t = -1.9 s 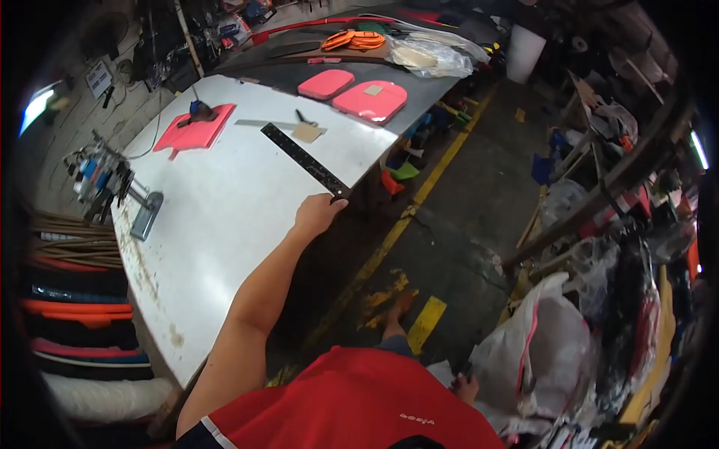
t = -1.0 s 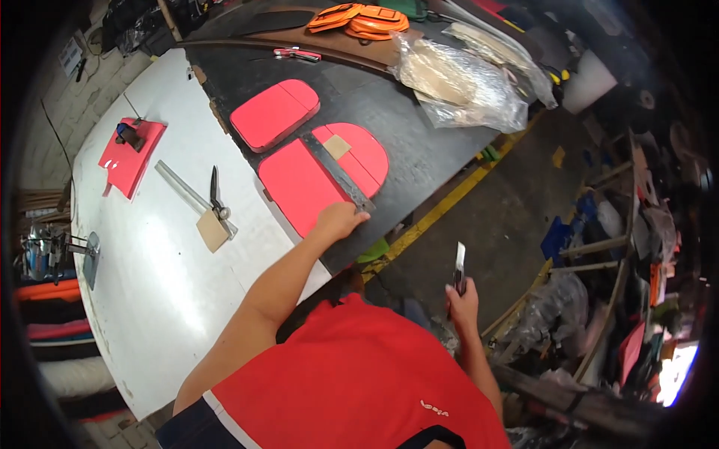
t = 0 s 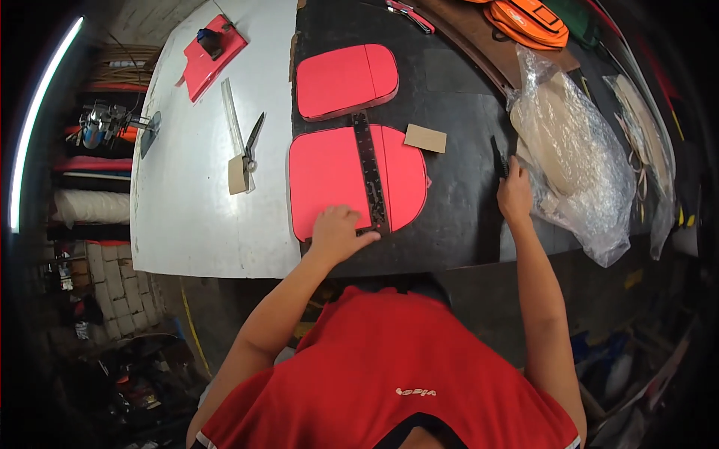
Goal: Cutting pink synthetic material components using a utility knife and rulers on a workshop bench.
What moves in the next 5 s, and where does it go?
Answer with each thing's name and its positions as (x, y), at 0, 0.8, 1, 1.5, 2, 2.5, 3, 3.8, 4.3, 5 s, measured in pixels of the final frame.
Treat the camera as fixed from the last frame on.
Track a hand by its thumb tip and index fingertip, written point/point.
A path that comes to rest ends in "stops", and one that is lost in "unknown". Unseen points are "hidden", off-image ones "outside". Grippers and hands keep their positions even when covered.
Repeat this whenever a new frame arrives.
utility knife: (499, 162) (498, 161) (497, 177) (417, 268) (404, 257) stops
left hand: (370, 235)/(354, 220) (332, 187)/(315, 162) (374, 203)/(366, 157) (380, 221)/(379, 167) (388, 225)/(386, 170) unknown
right hand: (501, 182)/(515, 159) (488, 186)/(509, 167) (491, 197)/(508, 186) (408, 273)/(418, 267) (397, 266)/(406, 272) stops

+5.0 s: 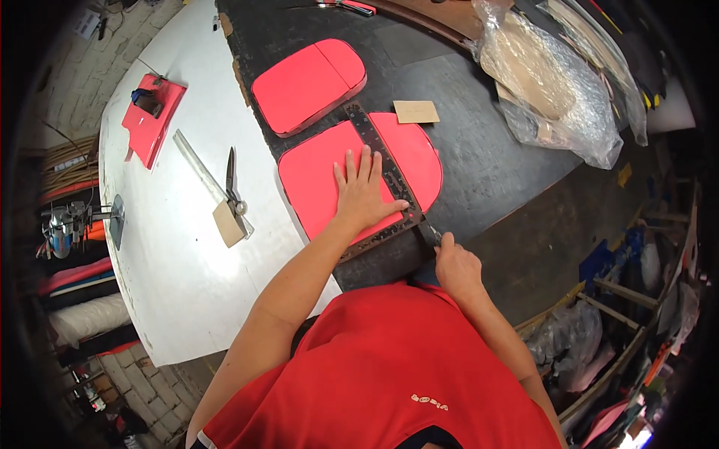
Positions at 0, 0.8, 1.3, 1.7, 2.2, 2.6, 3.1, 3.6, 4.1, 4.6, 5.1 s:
utility knife: (434, 235) (435, 233) (444, 181) (383, 125) (378, 120) (394, 146) (435, 226) (459, 215) (379, 120) (383, 127) (426, 209)
right hand: (436, 249)/(447, 248) (437, 249)/(447, 250) (447, 198)/(448, 189) (396, 141)/(387, 113) (391, 128)/(378, 110) (408, 160)/(395, 137) (451, 258)/(442, 226) (475, 233)/(463, 203) (393, 132)/(381, 109) (395, 138)/(384, 120) (447, 239)/(433, 206)

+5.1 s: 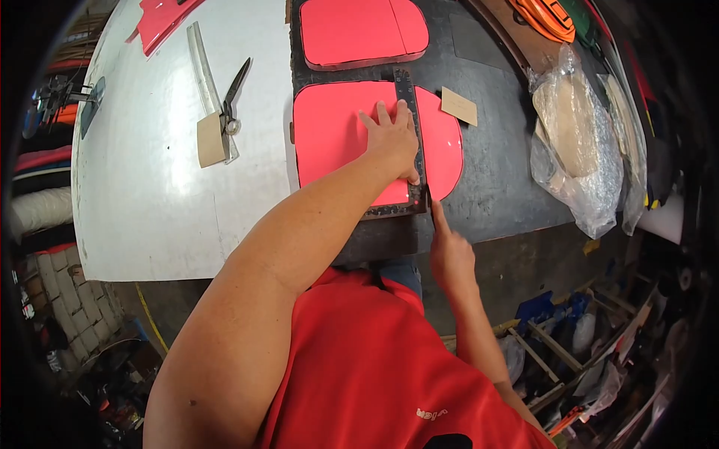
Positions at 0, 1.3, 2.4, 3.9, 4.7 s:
utility knife: (430, 204) (420, 98) (430, 231) (436, 106) (425, 108)
right hand: (439, 241)/(439, 204) (429, 113)/(425, 91) (435, 270)/(436, 233) (433, 117)/(445, 97) (430, 129)/(432, 103)

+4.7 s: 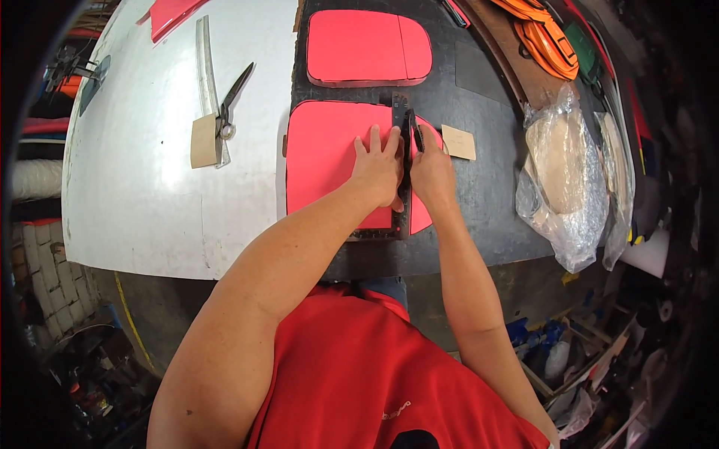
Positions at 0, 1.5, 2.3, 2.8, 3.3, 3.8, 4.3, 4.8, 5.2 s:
utility knife: (417, 135) (410, 258) (457, 133) (464, 163) (426, 162) (537, 190) (415, 134) (414, 130) (412, 192)
clear plastic offcut: (449, 197) (449, 197) (436, 173) (434, 175) (426, 165) (464, 168) stops
left hand: (395, 204)/(396, 152) (396, 204)/(399, 136) (391, 206)/(393, 138) (391, 207)/(393, 139) (391, 208)/(393, 137) (391, 206)/(394, 137) (393, 206)/(395, 142) (396, 202)/(395, 153) (394, 206)/(395, 138)
right hand: (420, 156)/(425, 130) (414, 294)/(419, 261) (446, 153)/(453, 138) (423, 172)/(476, 155) (418, 179)/(445, 152) (523, 197)/(528, 192) (418, 155)/(424, 126) (419, 145)/(417, 129) (421, 216)/(420, 188)

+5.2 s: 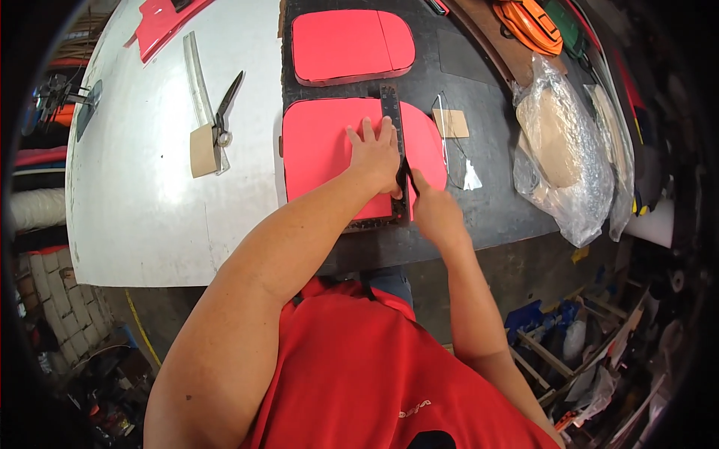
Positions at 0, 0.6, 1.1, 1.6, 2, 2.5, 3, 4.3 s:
utility knife: (410, 178) (438, 193) (408, 118) (410, 172) (418, 244) (413, 110) (408, 119) (407, 115)
left hand: (395, 195)/(389, 128) (392, 195)/(386, 129) (398, 195)/(395, 149) (394, 194)/(388, 129) (397, 198)/(393, 131) (396, 194)/(395, 140) (397, 194)/(393, 144) (398, 199)/(393, 147)
right hand: (422, 201)/(418, 175) (443, 222)/(447, 187) (420, 134)/(413, 112) (422, 191)/(418, 167) (426, 277)/(427, 244) (426, 122)/(419, 102) (425, 133)/(411, 117) (422, 126)/(415, 111)

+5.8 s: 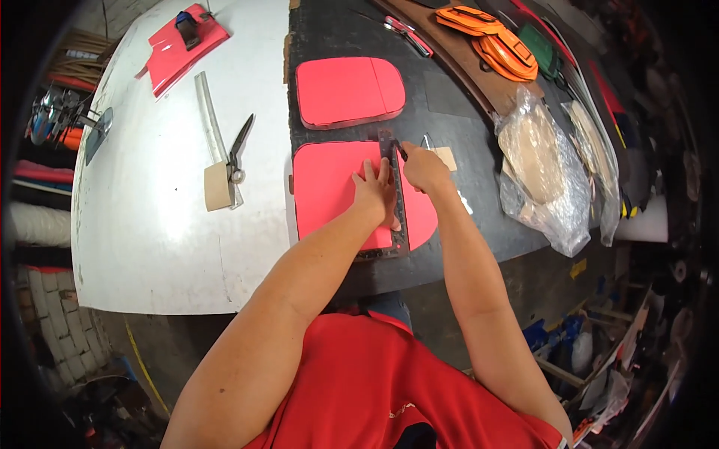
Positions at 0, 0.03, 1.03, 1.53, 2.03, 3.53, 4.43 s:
black metal L-square ruler: (397, 193) (395, 193) (389, 196) (299, 216) (244, 221) stops
utility knife: (402, 153) (400, 152) (475, 241) (495, 201) (495, 201) (491, 193) (409, 248)
clear plastic offcut: (456, 186) (456, 186) (456, 186) (442, 182) (423, 207) hidden hidden
left hand: (394, 229)/(386, 172) (394, 230)/(386, 172) (365, 265)/(364, 234) (281, 292)/(270, 286) (273, 265)/(250, 247) (297, 209)/(278, 198) (376, 255)/(388, 241)
right hand: (414, 163)/(407, 150) (412, 161)/(404, 148) (473, 259)/(487, 235) (444, 204)/(458, 195) (430, 183)/(437, 183) (476, 218)/(497, 203) (403, 283)/(412, 256)

